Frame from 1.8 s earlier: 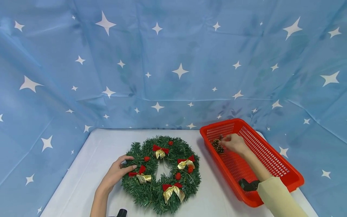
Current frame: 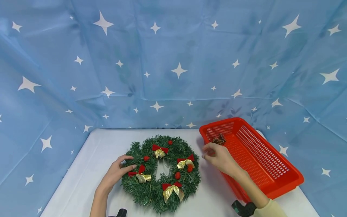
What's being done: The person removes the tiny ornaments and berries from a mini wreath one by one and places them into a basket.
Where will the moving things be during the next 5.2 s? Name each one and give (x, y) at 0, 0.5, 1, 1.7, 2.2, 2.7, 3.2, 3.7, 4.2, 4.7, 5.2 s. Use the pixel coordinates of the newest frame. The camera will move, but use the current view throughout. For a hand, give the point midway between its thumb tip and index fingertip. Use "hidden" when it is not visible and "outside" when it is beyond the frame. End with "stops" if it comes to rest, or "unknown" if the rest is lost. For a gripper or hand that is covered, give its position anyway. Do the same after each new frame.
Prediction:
small red berry ornament: (190, 169) (190, 169) (190, 169) (190, 170) (190, 169) (192, 169) (194, 168) (196, 167) (199, 163) (204, 159) (209, 157)
right hand: (205, 155) (200, 162) (195, 168) (192, 171) (191, 172) (193, 171) (194, 171) (195, 169) (200, 166) (206, 161) (209, 159)

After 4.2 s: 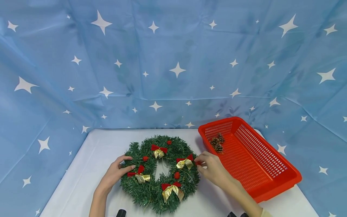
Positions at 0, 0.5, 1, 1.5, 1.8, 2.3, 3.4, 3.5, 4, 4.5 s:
small red berry ornament: (198, 163) (203, 159) (208, 156) (212, 150) (215, 148) (220, 143) (223, 141) (224, 141) stops
right hand: (200, 165) (205, 161) (208, 158) (213, 152) (217, 149) (223, 144) (226, 141) (226, 140) (227, 141) (229, 143)

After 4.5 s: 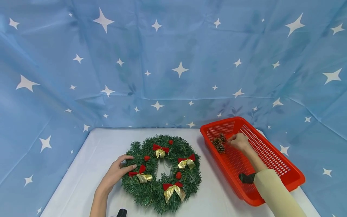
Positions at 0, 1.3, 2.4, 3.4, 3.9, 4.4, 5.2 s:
right hand: (232, 144) (229, 146) (217, 136) (196, 138) (187, 139) (182, 141) (177, 141)

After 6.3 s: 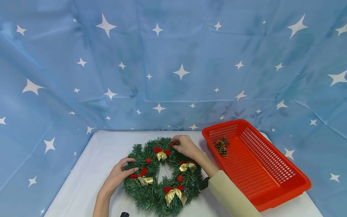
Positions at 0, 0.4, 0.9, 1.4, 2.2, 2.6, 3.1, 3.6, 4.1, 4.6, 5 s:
small red berry ornament: (172, 144) (172, 144) (172, 143) (175, 142) (177, 142) (180, 142) (185, 141) (193, 139) (203, 140) (213, 139) (221, 141)
right hand: (174, 146) (173, 146) (172, 145) (175, 144) (177, 144) (179, 144) (185, 144) (194, 141) (204, 141) (214, 141) (222, 141)

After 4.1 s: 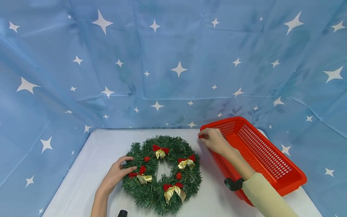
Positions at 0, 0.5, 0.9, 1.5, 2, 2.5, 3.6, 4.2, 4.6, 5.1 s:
small red berry ornament: (201, 137) (211, 136) (219, 138) (226, 142) (227, 145) (227, 147) hidden hidden hidden hidden
right hand: (202, 138) (212, 138) (220, 138) (227, 142) (230, 146) (230, 148) (230, 147) (225, 144) (223, 144) (218, 149)

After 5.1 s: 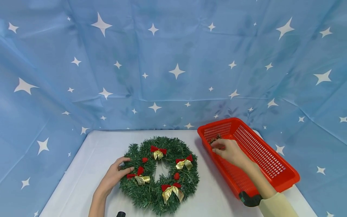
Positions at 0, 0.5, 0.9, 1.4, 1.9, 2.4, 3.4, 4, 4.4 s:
small red berry ornament: (177, 176) (177, 176) (177, 176) (177, 176) (177, 176) (177, 176) (176, 176) (177, 174) (181, 170)
right hand: (215, 149) (210, 154) (203, 159) (193, 165) (183, 172) (179, 176) (177, 178) (178, 176) (182, 171)

